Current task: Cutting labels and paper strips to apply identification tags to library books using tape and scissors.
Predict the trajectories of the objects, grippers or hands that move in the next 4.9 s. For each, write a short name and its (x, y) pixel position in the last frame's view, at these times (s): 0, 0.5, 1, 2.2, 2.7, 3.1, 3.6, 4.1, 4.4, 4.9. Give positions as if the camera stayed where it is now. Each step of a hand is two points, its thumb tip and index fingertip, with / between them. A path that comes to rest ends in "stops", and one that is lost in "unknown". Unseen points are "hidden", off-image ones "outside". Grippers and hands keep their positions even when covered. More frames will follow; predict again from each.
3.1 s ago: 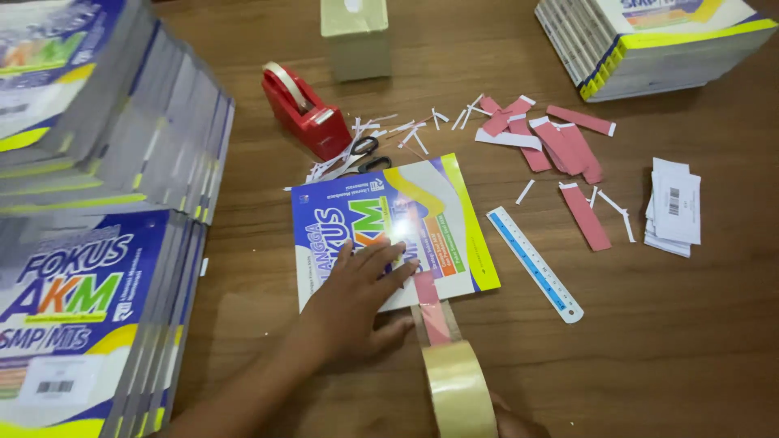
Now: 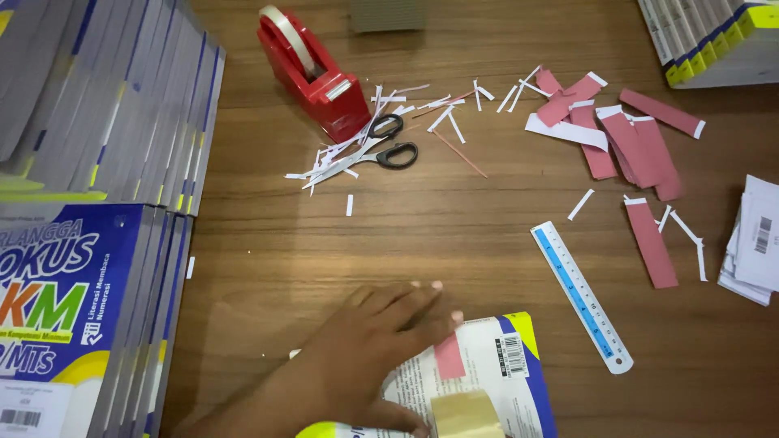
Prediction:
blue, white and yellow Fokus AKM book: (438, 389) (439, 390) (429, 380) outside (500, 392) (479, 346) (473, 322) stops
roll of clear packing tape: hidden hidden (452, 350) (445, 331) stops
black-handled scissors: (365, 152) (365, 152) (365, 152) (365, 152) (365, 152) (365, 152) (365, 152) (394, 167) (414, 178) (427, 149)
left hand: (418, 434)/(452, 317) outside/(468, 357) (415, 398)/(435, 293) outside outside (391, 401)/(363, 396) (321, 178)/(316, 163) (342, 188)/(344, 179) (322, 162)/(321, 161) (326, 146)/(308, 126)

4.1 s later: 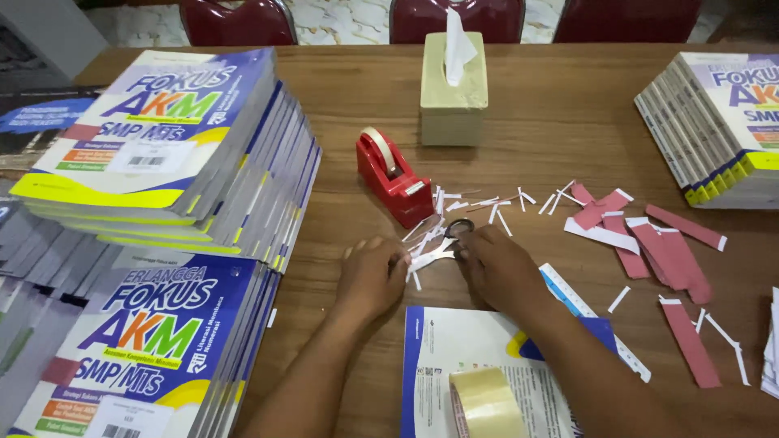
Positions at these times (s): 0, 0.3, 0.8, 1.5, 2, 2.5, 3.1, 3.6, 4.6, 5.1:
roll of clear packing tape: (486, 406) (486, 406) (486, 406) (486, 406) (460, 395) (462, 389) (471, 380) (474, 377) (484, 386) (486, 385)
black-handled scissors: (443, 249) (460, 260) (473, 237) (483, 233) (581, 309) outside outside outside outside outside
left hand: (405, 263)/(405, 256) (390, 241)/(387, 241) (402, 232)/(387, 215) (382, 215)/(385, 209) outside/(484, 362) outside/(488, 358) (487, 435)/(479, 346) (486, 422)/(480, 342) stops
right hand: (465, 253)/(463, 247) (484, 275)/(479, 252) (492, 260)/(497, 238) (487, 265)/(513, 221) (578, 367)/(574, 350) outside outside outside outside outside

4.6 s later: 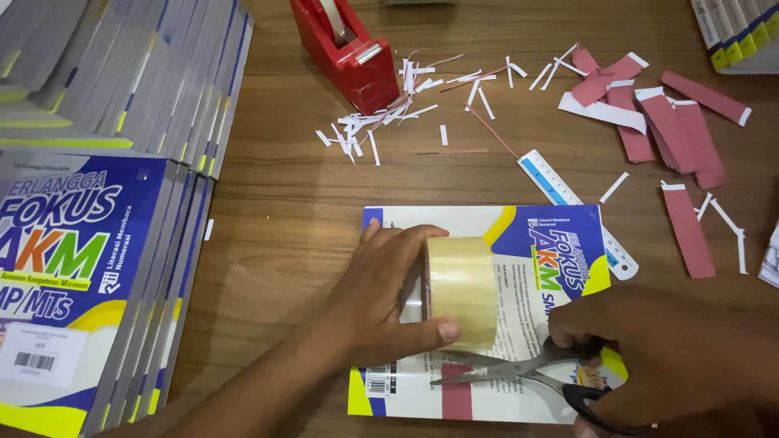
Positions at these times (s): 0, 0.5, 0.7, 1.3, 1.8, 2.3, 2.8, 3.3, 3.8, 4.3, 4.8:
roll of clear packing tape: (460, 293) (461, 292) (460, 292) (460, 293) (460, 292) (451, 226) (470, 159) (462, 156) stops
black-handled scissors: (529, 369) (529, 368) (530, 367) (534, 365) (541, 413) (598, 225) (539, 166) stops
left hand: (451, 333)/(447, 242) (451, 332)/(448, 242) (449, 334)/(448, 240) (451, 340)/(446, 244) (452, 335)/(448, 246) (469, 283)/(429, 152) (490, 203)/(485, 107) (444, 435)/(462, 305) (445, 335)/(451, 291) (426, 304)/(447, 293) (473, 363)/(458, 307)
right hand: (593, 429)/(597, 369) (594, 420)/(594, 368) (597, 406)/(597, 371) (587, 405)/(598, 381) outside/(580, 394) (641, 303)/(636, 240) (572, 196)/(570, 173) (476, 419)/(501, 352) (464, 368)/(500, 352) (465, 339)/(491, 340) (496, 333)/(507, 337)

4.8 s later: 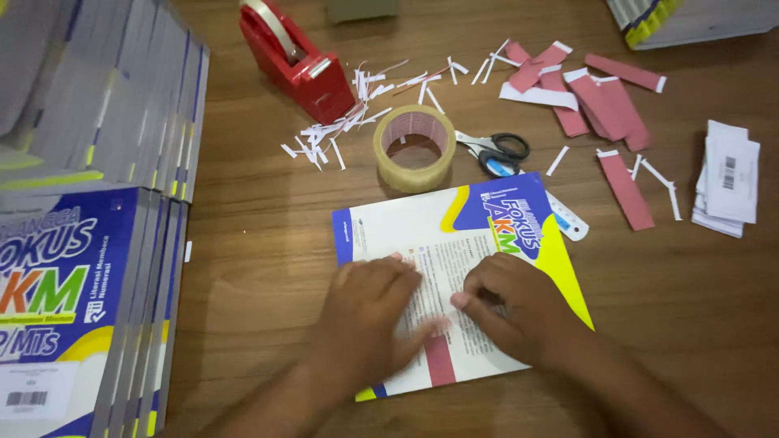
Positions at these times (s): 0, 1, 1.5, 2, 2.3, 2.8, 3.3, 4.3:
blue, white and yellow Fokus AKM book: (460, 282) (493, 280) (469, 339) (462, 305) (455, 305) (466, 320) (465, 278) (465, 278)
left hand: (442, 329)/(423, 280) (297, 374)/(337, 375) (357, 329)/(351, 304) (390, 349)/(380, 276) (398, 360)/(381, 274) (374, 359)/(378, 290) (617, 277)/(625, 230) (745, 169)/(759, 151)
right hand: (462, 301)/(474, 304) (598, 316)/(580, 249) (531, 304)/(533, 263) (533, 308)/(545, 276) (527, 308)/(539, 274) (523, 307)/(533, 279) outside (736, 196)/(770, 168)

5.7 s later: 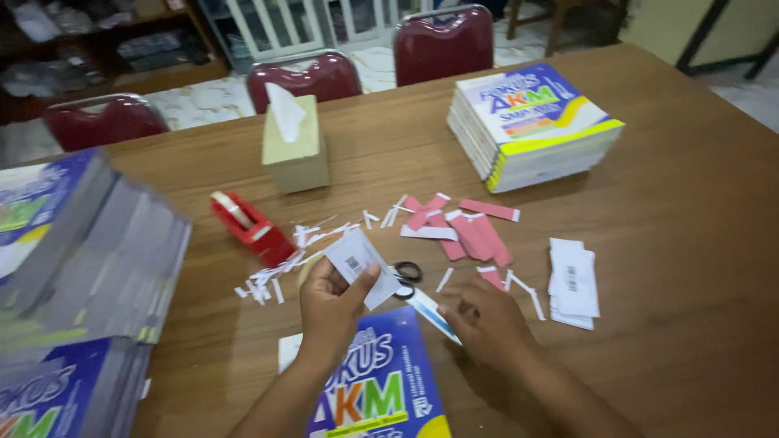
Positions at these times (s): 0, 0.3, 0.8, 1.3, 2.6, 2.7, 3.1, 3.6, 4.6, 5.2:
black-handled scissors: (402, 280) (392, 278) (417, 240) (402, 220) (331, 303) (329, 306) (335, 305) (333, 302) (356, 284) (356, 281)
white barcode label: (362, 268) (321, 282) (297, 263) (292, 266) (256, 327) (260, 327) (265, 327) (267, 325) (263, 279) (235, 269)
left hand: (372, 270)/(365, 268) (322, 286)/(327, 274) (298, 256)/(305, 256) (286, 259)/(281, 245) (260, 296)/(264, 284) (263, 298)/(267, 289) (267, 298)/(272, 290) (271, 298)/(273, 289) (263, 311)/(259, 259) (230, 301)/(208, 240)
right hand: (445, 312)/(448, 300) (400, 291)/(399, 280) (411, 265)/(408, 249) (334, 266)/(343, 256) (273, 370)/(302, 316) (268, 375)/(297, 323) (281, 367)/(311, 337) (279, 366)/(313, 339) (311, 343)/(340, 329) (312, 343)/(345, 329)

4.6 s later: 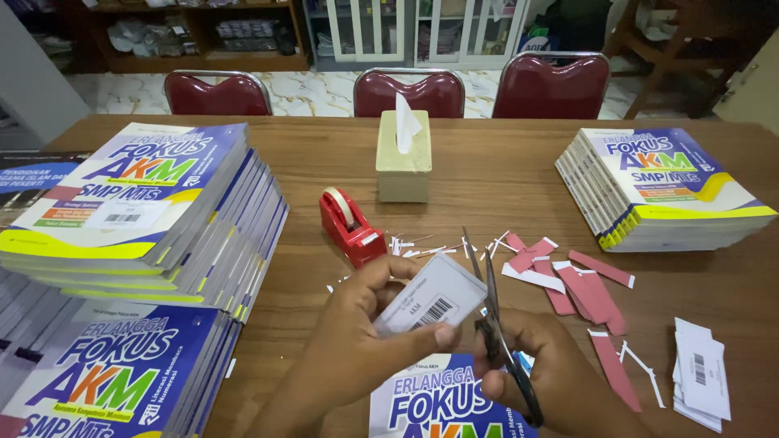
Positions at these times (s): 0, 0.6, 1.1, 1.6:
black-handled scissors: (493, 322) (490, 319) (484, 329) (470, 345)
white barcode label: (431, 304) (411, 288) (409, 292) (390, 307)
left hand: (444, 341)/(432, 283) (415, 324)/(392, 253) (438, 329)/(424, 302) (444, 315)/(452, 320)
right hand: (482, 386)/(479, 370) (471, 384)/(485, 371) (469, 394)/(470, 379) (449, 413)/(459, 392)

